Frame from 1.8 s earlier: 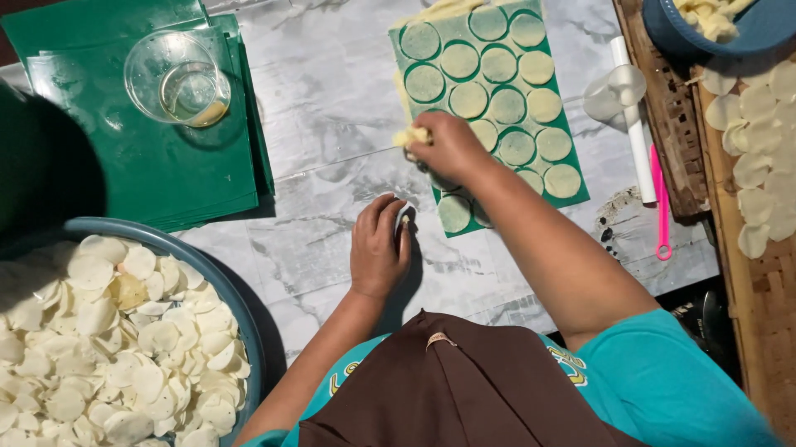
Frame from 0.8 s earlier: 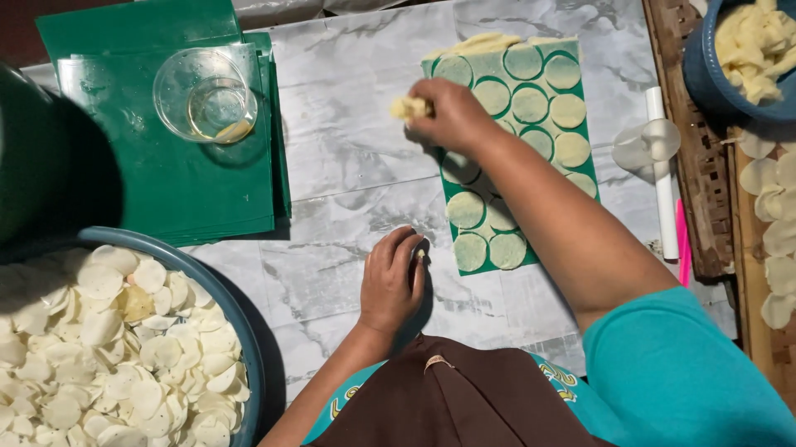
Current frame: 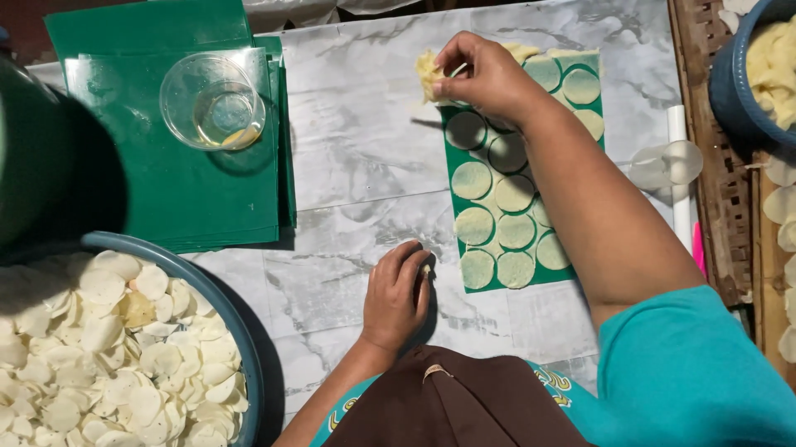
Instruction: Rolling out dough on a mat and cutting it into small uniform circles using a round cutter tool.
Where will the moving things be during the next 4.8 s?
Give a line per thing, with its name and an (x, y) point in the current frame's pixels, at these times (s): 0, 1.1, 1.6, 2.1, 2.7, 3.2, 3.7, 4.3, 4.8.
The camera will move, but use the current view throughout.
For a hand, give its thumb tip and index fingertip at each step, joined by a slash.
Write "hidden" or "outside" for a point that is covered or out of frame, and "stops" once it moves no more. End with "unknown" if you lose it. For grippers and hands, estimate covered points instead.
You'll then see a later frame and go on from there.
lump of pale yellow dough scraps: (430, 75) (477, 27) (501, 48) (546, 37) (686, 299) (675, 327) (698, 324) (731, 320) (731, 320)
left hand: (426, 277)/(427, 253) (425, 273)/(425, 248) (425, 272)/(426, 247) (423, 275)/(425, 251) (432, 285)/(433, 264) (434, 296)/(439, 279) (448, 261)/(446, 246) (455, 259)/(447, 242) (454, 256)/(447, 239)
right hand: (439, 91)/(440, 69) (483, 30)/(491, 21) (502, 76)/(508, 52) (552, 65)/(543, 31) (654, 298)/(659, 267) (648, 306)/(660, 272) (618, 246)/(617, 233) (582, 213)/(595, 207) (588, 169)/(590, 170)

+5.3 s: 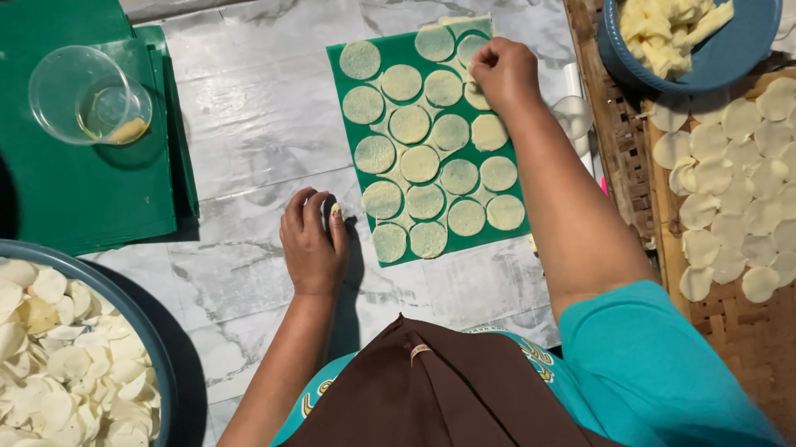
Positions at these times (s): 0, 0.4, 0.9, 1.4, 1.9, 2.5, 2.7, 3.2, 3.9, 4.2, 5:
right hand: (478, 68)/(478, 68) (458, 43)/(458, 38) (566, 224)/(564, 219) (570, 226)/(566, 213) (486, 197)/(497, 193) (463, 204)/(465, 197) (456, 200)/(460, 196) (499, 253)/(509, 250) (574, 241)/(574, 228) (564, 235)/(566, 233) (442, 105)/(452, 108)

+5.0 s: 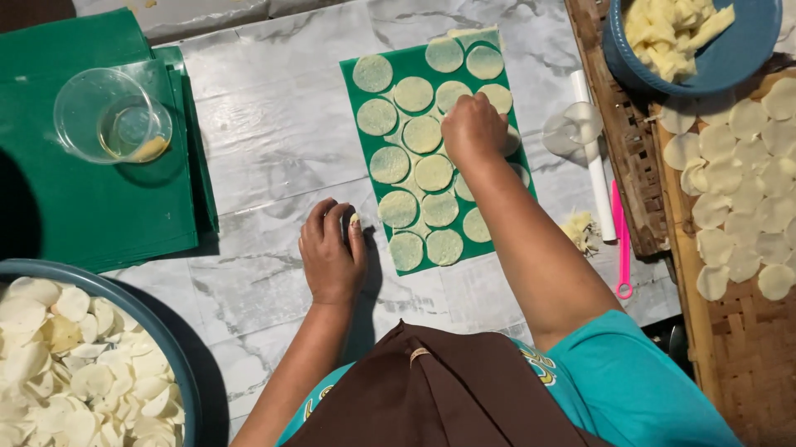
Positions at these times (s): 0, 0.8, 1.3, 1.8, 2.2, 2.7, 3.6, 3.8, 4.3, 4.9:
right hand: (449, 114)/(459, 117) (460, 170)/(460, 164) (458, 145)/(455, 135) (459, 122)/(449, 116) (411, 104)/(413, 104) (410, 144)/(407, 148) (412, 170)/(411, 162) (409, 216)/(412, 208) (506, 233)/(496, 231) (574, 242)/(585, 242)

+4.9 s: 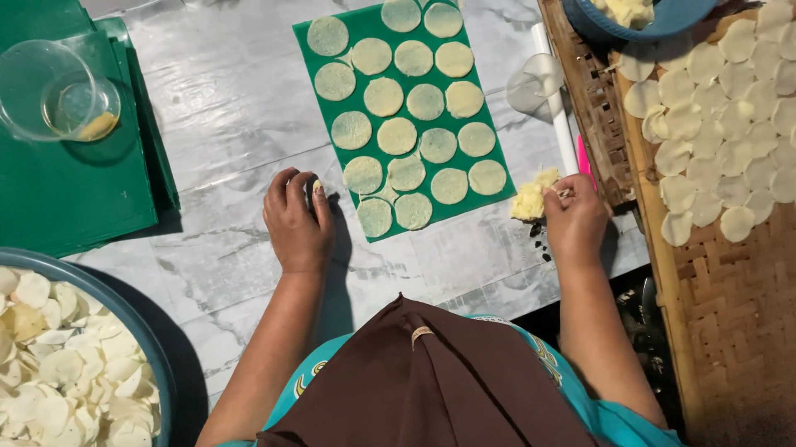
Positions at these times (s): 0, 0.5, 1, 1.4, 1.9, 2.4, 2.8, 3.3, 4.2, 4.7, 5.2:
right hand: (546, 195)/(556, 193) (547, 199)/(559, 194) (541, 180)/(554, 183) outside outside outside (566, 88)/(555, 81) (551, 202)/(560, 195) (454, 178)/(451, 169) (430, 158)/(427, 153) (403, 213)/(408, 207)

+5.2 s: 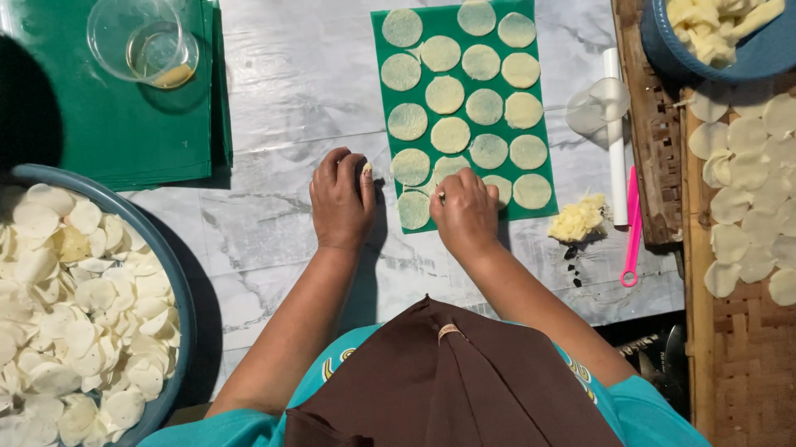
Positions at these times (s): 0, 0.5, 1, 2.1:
right hand: (437, 199)/(443, 194) (375, 239)/(375, 234) (593, 209)/(591, 206) (519, 242)/(519, 225)

